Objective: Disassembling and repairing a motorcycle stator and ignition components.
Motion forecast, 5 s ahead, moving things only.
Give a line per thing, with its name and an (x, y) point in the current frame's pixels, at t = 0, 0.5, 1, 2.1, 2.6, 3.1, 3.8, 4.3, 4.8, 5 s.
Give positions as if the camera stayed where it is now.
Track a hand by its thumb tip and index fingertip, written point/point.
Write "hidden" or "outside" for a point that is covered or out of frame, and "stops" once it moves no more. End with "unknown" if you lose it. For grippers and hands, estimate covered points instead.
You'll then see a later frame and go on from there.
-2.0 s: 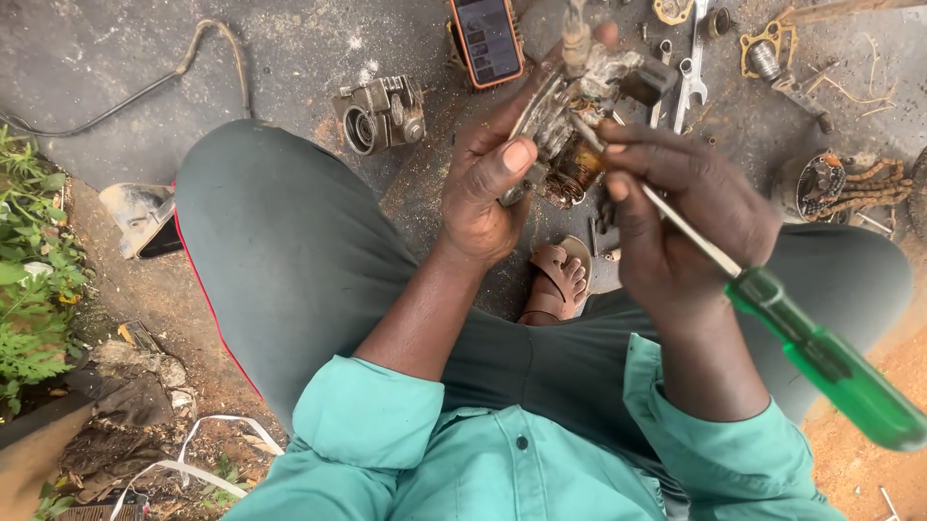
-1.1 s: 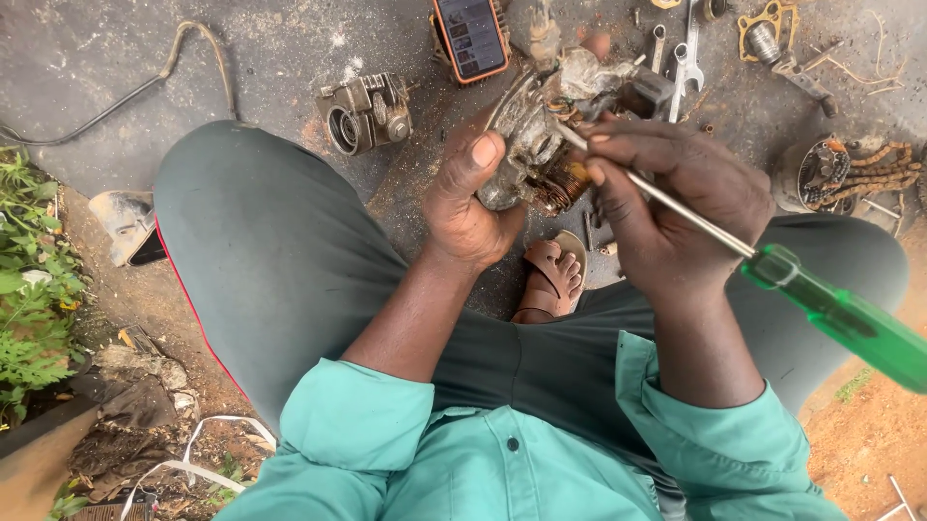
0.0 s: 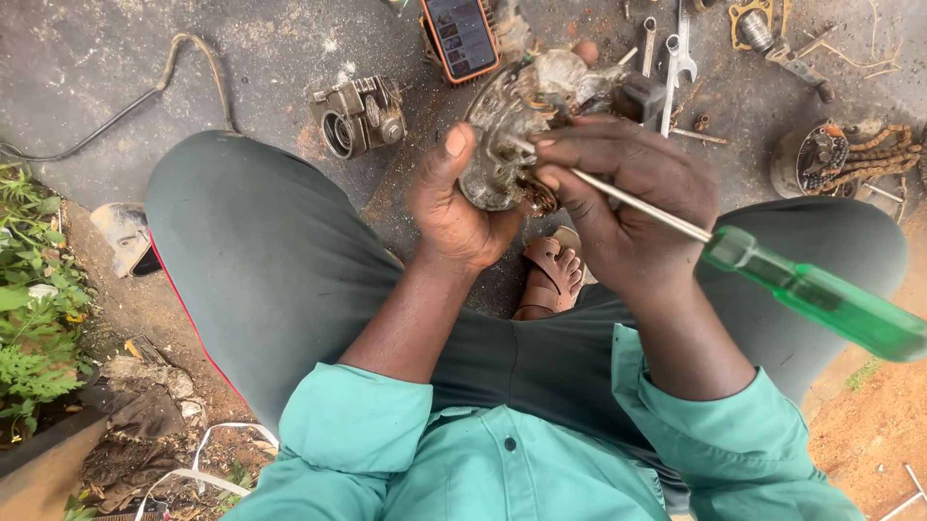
metal stator plate with copper coil: (536, 119) (541, 129) (533, 126) (523, 118) (569, 121) (545, 118) (524, 88) (521, 80) (546, 109) (542, 112)
green-handled screwdriver: (710, 239) (736, 228) (754, 208) (669, 221) (720, 234) (680, 286) (660, 286) (663, 276) (735, 235) (739, 245)
left hand: (452, 138)/(526, 73) (458, 155)/(537, 74) (449, 167)/(526, 99) (472, 94)/(523, 46) (520, 136)/(567, 113) (489, 131)/(551, 75) (496, 140)/(493, 57) (498, 139)/(488, 54) (498, 182)/(523, 80) (486, 183)/(518, 83)
right hand: (532, 168)/(546, 157) (544, 176)/(555, 159) (549, 197)/(550, 177) (538, 163)/(538, 147) (570, 191)/(575, 187) (547, 188)/(547, 188) (531, 192)/(532, 191) (532, 178)/(536, 171) (556, 189)/(560, 174) (553, 187)/(562, 176)

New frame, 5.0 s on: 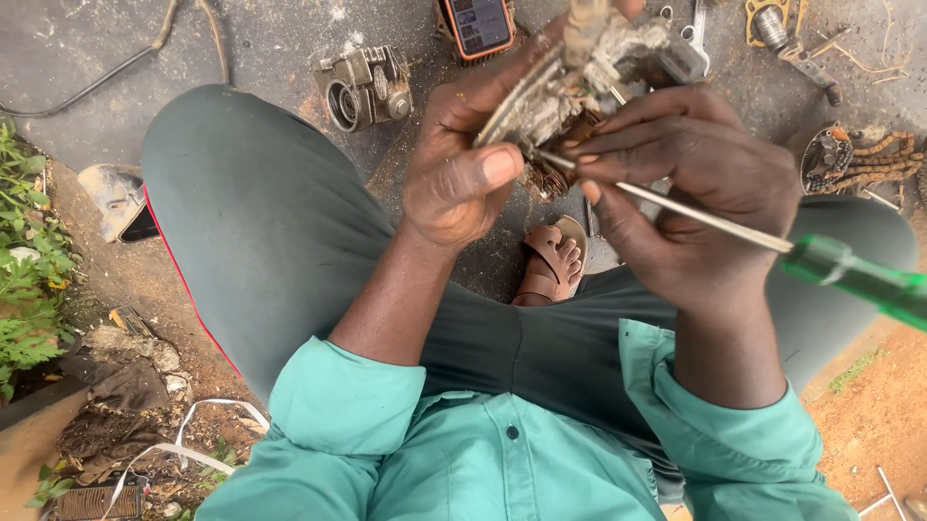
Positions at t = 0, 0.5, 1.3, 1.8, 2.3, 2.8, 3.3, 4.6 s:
metal stator plate with copper coil: (568, 94) (571, 102) (564, 80) (560, 89) (542, 91) (377, 43) (272, 19) (329, 43)
green-handled screwdriver: (775, 245) (766, 250) (727, 280) (758, 223) (859, 119) (718, 295) (581, 89) (520, 160)
left hand: (505, 167)/(542, 62) (513, 183)/(555, 72) (501, 148)/(550, 56) (512, 118)/(545, 43) (482, 74)/(542, 37) outside (104, 14)/outside (188, 7)/outside
right hand: (577, 174)/(588, 163) (576, 179)/(583, 176) (571, 171)/(577, 166) (585, 146)/(633, 135) (744, 120)/(761, 109) (599, 175)/(609, 145) (434, 89)/(427, 67) (406, 117)/(416, 119)

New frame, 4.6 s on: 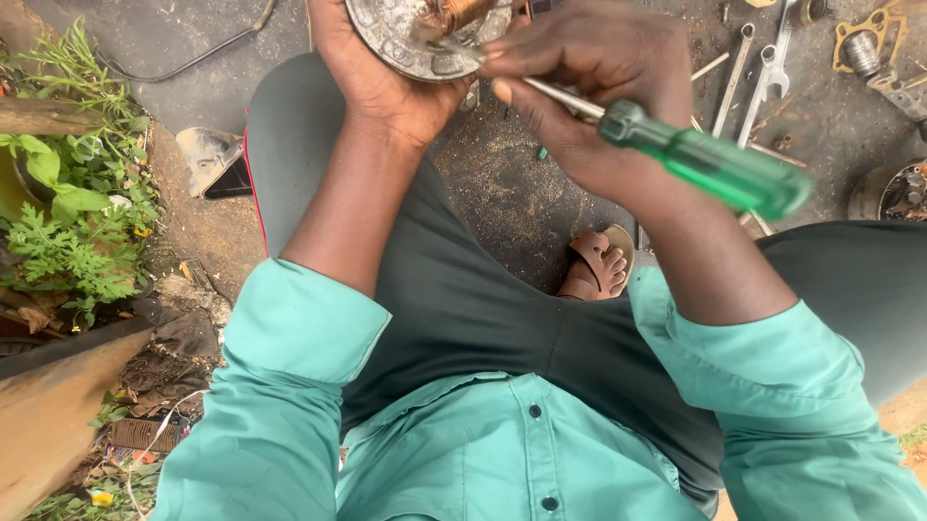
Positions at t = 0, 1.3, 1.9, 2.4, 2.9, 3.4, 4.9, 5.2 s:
green-handled screwdriver: (605, 116) (570, 133) (621, 110) (653, 85) (640, 73) (601, 127) (636, 124) (640, 103)
right hand: (505, 69)/(514, 69) (486, 71)/(495, 66) (513, 64)/(527, 66) (527, 51)/(540, 64) (521, 50)/(523, 52) (513, 59)/(518, 50) (521, 57)/(509, 50) (564, 51)/(532, 35)

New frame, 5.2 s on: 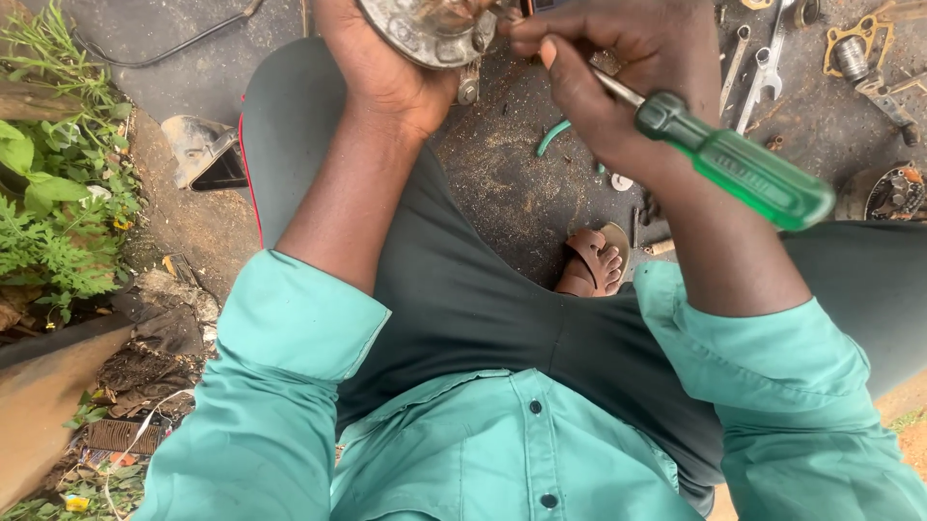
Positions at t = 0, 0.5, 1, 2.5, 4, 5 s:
metal stator plate with copper coil: (432, 17) (426, 20) (426, 22) (430, 27) (509, 57) (497, 50)
green-handled screwdriver: (642, 104) (649, 112) (639, 109) (695, 22) (722, 126) (678, 175)
left hand: outside outside outside outside (460, 58)/(473, 39) (444, 34)/(482, 1)
right hand: (567, 51)/(535, 36) (551, 64)/(517, 54) (538, 48)/(519, 43) (592, 12)/(571, 26) (573, 93)/(579, 80) (533, 127)/(525, 110)

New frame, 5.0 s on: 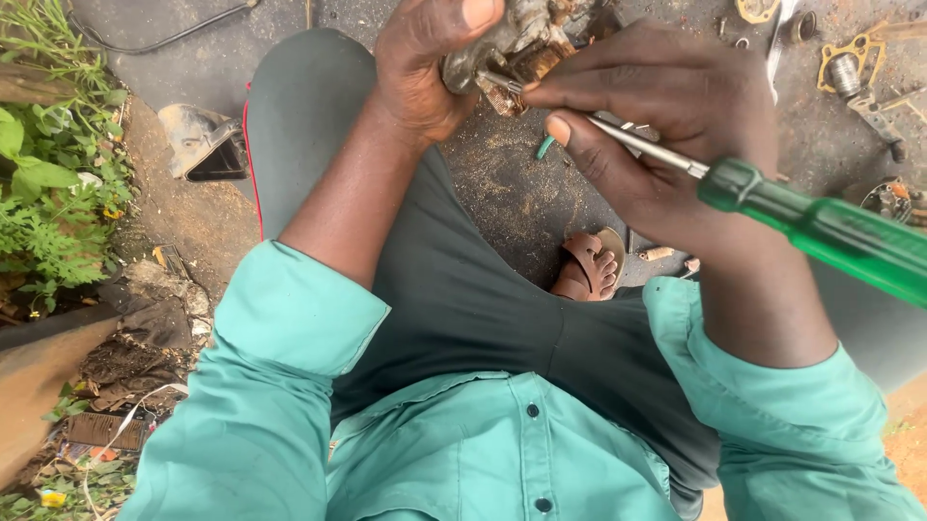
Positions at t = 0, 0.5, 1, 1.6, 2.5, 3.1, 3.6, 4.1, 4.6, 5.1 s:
metal stator plate with copper coil: (519, 41) (517, 43) (517, 38) (506, 23) (505, 17) (519, 18) stops
green-handled screwdriver: (705, 174) (682, 198) (725, 229) (566, 254) (701, 165) (800, 110) (775, 127) (775, 177) (803, 120) (758, 157)
left hand: (467, 20)/outside (459, 14)/outside (443, 7)/outside outside outside outside outside (433, 4)/outside outside outside
right hand: (560, 118)/(554, 100) (559, 128)/(536, 102) (571, 157)/(555, 125) (528, 163)/(506, 111) (562, 83)/(549, 52) (619, 22)/(609, 1) (629, 41)/(609, 15) (624, 90)/(593, 72) (627, 45)/(607, 29) (641, 39)/(618, 26)

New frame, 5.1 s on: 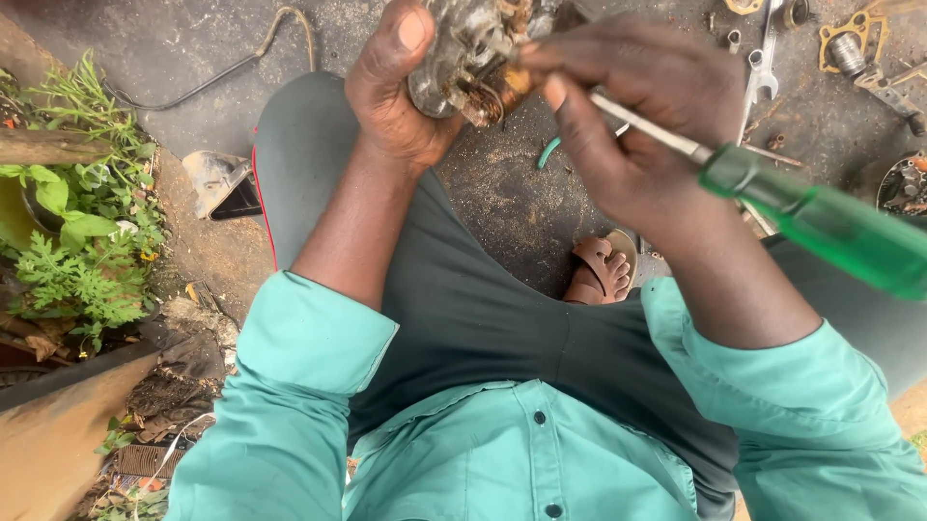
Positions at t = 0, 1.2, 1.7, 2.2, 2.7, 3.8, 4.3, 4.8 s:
green-handled screwdriver: (702, 156) (658, 138) (662, 176) (674, 173) (659, 176) (643, 167) (678, 154) (623, 190)
left hand: (408, 39)/outside (418, 46)/outside (409, 39)/outside (413, 41)/outside (409, 45)/outside (408, 52)/outside (420, 63)/outside (415, 51)/outside
right hand: (580, 59)/(556, 50) (531, 92)/(519, 79) (535, 109)/(526, 79) (534, 104)/(522, 83) (532, 110)/(523, 86) (526, 101)/(516, 86) (538, 108)/(521, 89) (523, 111)/(511, 92)

